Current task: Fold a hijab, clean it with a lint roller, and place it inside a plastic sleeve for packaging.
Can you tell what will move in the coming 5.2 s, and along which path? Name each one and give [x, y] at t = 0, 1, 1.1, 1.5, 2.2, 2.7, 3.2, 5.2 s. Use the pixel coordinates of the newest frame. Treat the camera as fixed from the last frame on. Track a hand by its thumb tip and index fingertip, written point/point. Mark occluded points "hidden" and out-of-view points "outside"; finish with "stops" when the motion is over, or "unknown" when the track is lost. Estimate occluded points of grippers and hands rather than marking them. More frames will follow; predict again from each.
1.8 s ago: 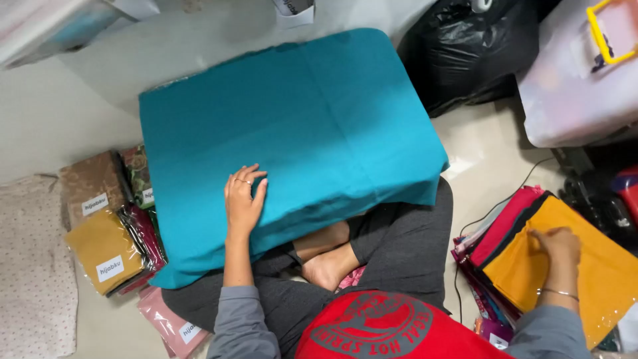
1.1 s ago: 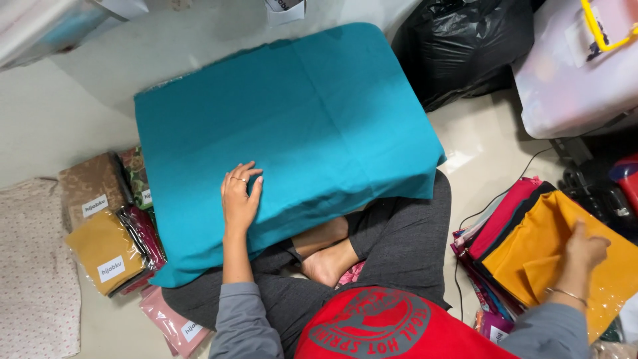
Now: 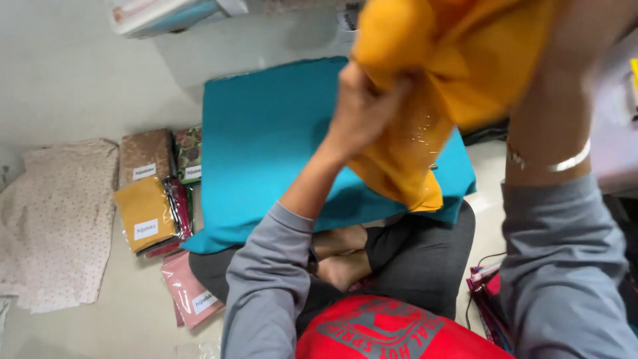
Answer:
mustard yellow hijab: [439, 90] [343, 145] [341, 141] [344, 152] [349, 153] [354, 151] [351, 133] [287, 99]
left hand: [420, 91]/[413, 57] [308, 72]/[299, 82] [300, 85]/[289, 83] [277, 168]/[268, 153] [322, 103]/[337, 93] [364, 100]/[351, 93] [361, 33]/[353, 33] [41, 97]/[16, 92]
right hand: [584, 153]/[586, 158] [362, 115]/[356, 73] [372, 128]/[370, 94] [380, 126]/[389, 123] [355, 108]/[353, 85] [370, 105]/[373, 83] [352, 149]/[356, 131] unknown

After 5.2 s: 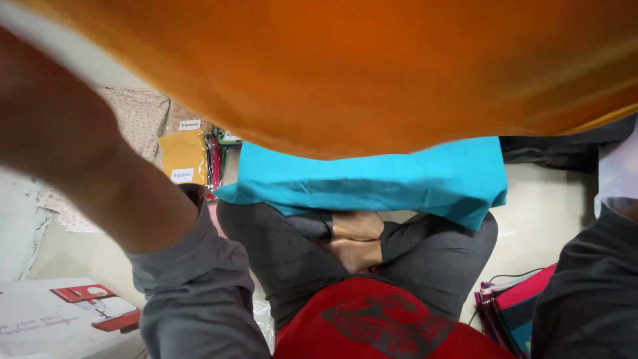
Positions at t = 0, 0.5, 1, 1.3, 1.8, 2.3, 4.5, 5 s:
mustard yellow hijab: [349, 70] [356, 150] [374, 120] [371, 136] [365, 132] [367, 137] [373, 123] [373, 123]
white lint roller: [635, 9] [635, 9] [635, 9] [635, 9] hidden hidden hidden [278, 73]
left hand: [114, 22]/[92, 12] [241, 51]/[220, 40] [294, 65]/[266, 30] [274, 127]/[249, 107] [252, 189]/[239, 189] [226, 193]/[218, 188] [298, 116]/[281, 95] [287, 119]/[275, 102]

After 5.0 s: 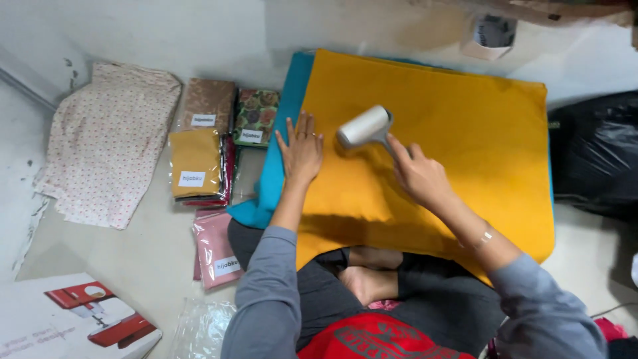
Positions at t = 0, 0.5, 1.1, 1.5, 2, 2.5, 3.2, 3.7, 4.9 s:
white lint roller: [367, 130] [328, 75] [382, 91] [399, 147] [449, 110] [520, 99] [457, 129] [307, 153] [517, 114]
left hand: [320, 136]/[309, 115] [320, 138]/[310, 118] [322, 138]/[312, 117] [319, 138]/[308, 116] [318, 137]/[306, 113] [317, 136]/[306, 112] [308, 135]/[299, 113] [298, 196]/[281, 174] [390, 178]/[380, 148]
right hand: [397, 166]/[391, 134] [341, 106]/[344, 80] [393, 123]/[396, 94] [410, 178]/[414, 149] [456, 143]/[461, 130] [518, 131]/[532, 115] [492, 175]/[494, 144] [349, 180]/[333, 156] [511, 144]/[531, 124]

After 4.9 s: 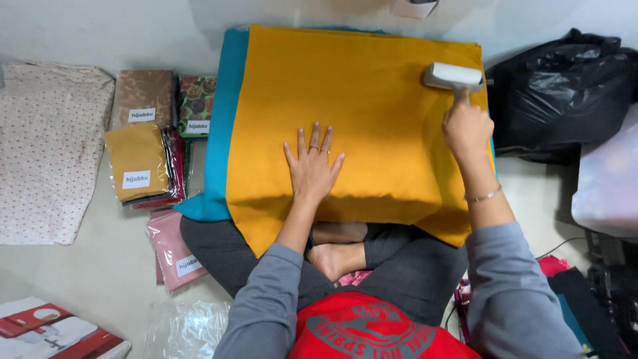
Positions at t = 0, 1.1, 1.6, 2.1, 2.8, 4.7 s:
white lint roller: [456, 79] [465, 134] [474, 60] [415, 77] [372, 54] hidden
left hand: [342, 156]/[327, 128] [340, 158]/[326, 130] [340, 158]/[326, 130] [339, 157]/[325, 130] [337, 161]/[321, 133] [278, 160]/[256, 134]
right hand: [453, 109]/[468, 87] [469, 160]/[482, 141] [468, 89]/[486, 70] [429, 111]/[438, 81] [384, 83]/[391, 57] unknown

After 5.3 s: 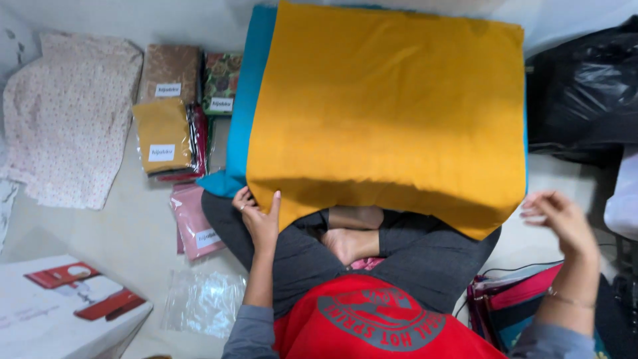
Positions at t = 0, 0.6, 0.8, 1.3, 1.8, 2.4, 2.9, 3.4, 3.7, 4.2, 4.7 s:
mustard yellow hijab: [389, 118] [388, 127] [386, 132] [394, 100] [394, 95] [392, 96] [392, 98] [394, 88] stops
left hand: [276, 192]/[246, 187] [254, 218]/[257, 203] [242, 238]/[255, 204] [241, 120]/[248, 107] [269, 108]/[262, 108] [256, 141]/[249, 145] [258, 149]/[251, 151] [336, 120]/[333, 104] [346, 121]/[337, 92] [304, 114]/[291, 86] [273, 101]/[265, 80]
right hand: [534, 198]/[532, 197] [501, 232]/[508, 222] [545, 241]/[542, 232] [588, 130]/[586, 130] [518, 121]/[528, 112] [524, 149]/[530, 139] [524, 149]/[536, 140] [397, 124]/[402, 115] [378, 125]/[391, 94] unknown

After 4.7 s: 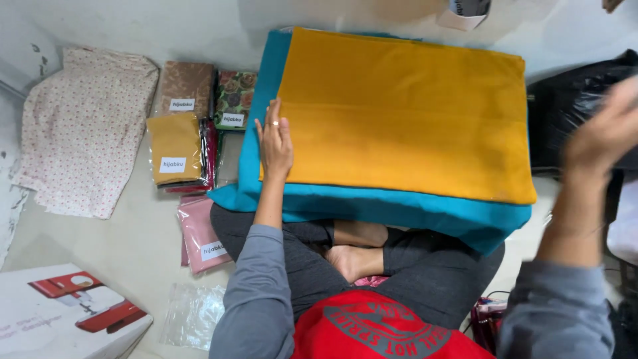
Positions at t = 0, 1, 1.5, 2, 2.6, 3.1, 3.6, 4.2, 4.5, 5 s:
white lint roller: hidden [348, 136] [411, 144] [480, 139] [516, 138] [411, 80] [331, 78] [429, 73] [486, 66] hidden
left hand: [284, 119]/[277, 99] [317, 125]/[309, 103] [323, 135]/[311, 104] [322, 133]/[311, 102] [322, 134]/[311, 104] [321, 134]/[310, 104] [321, 136]/[307, 105] [319, 135]/[308, 105] stops
right hand: [622, 100]/[609, 106] [368, 174]/[362, 146] [418, 184]/[423, 156] [473, 174]/[487, 153] [506, 168]/[524, 150] [418, 117]/[420, 91] [350, 109]/[344, 84] [434, 91]/[438, 84] [489, 86]/[500, 69] [632, 103]/outside

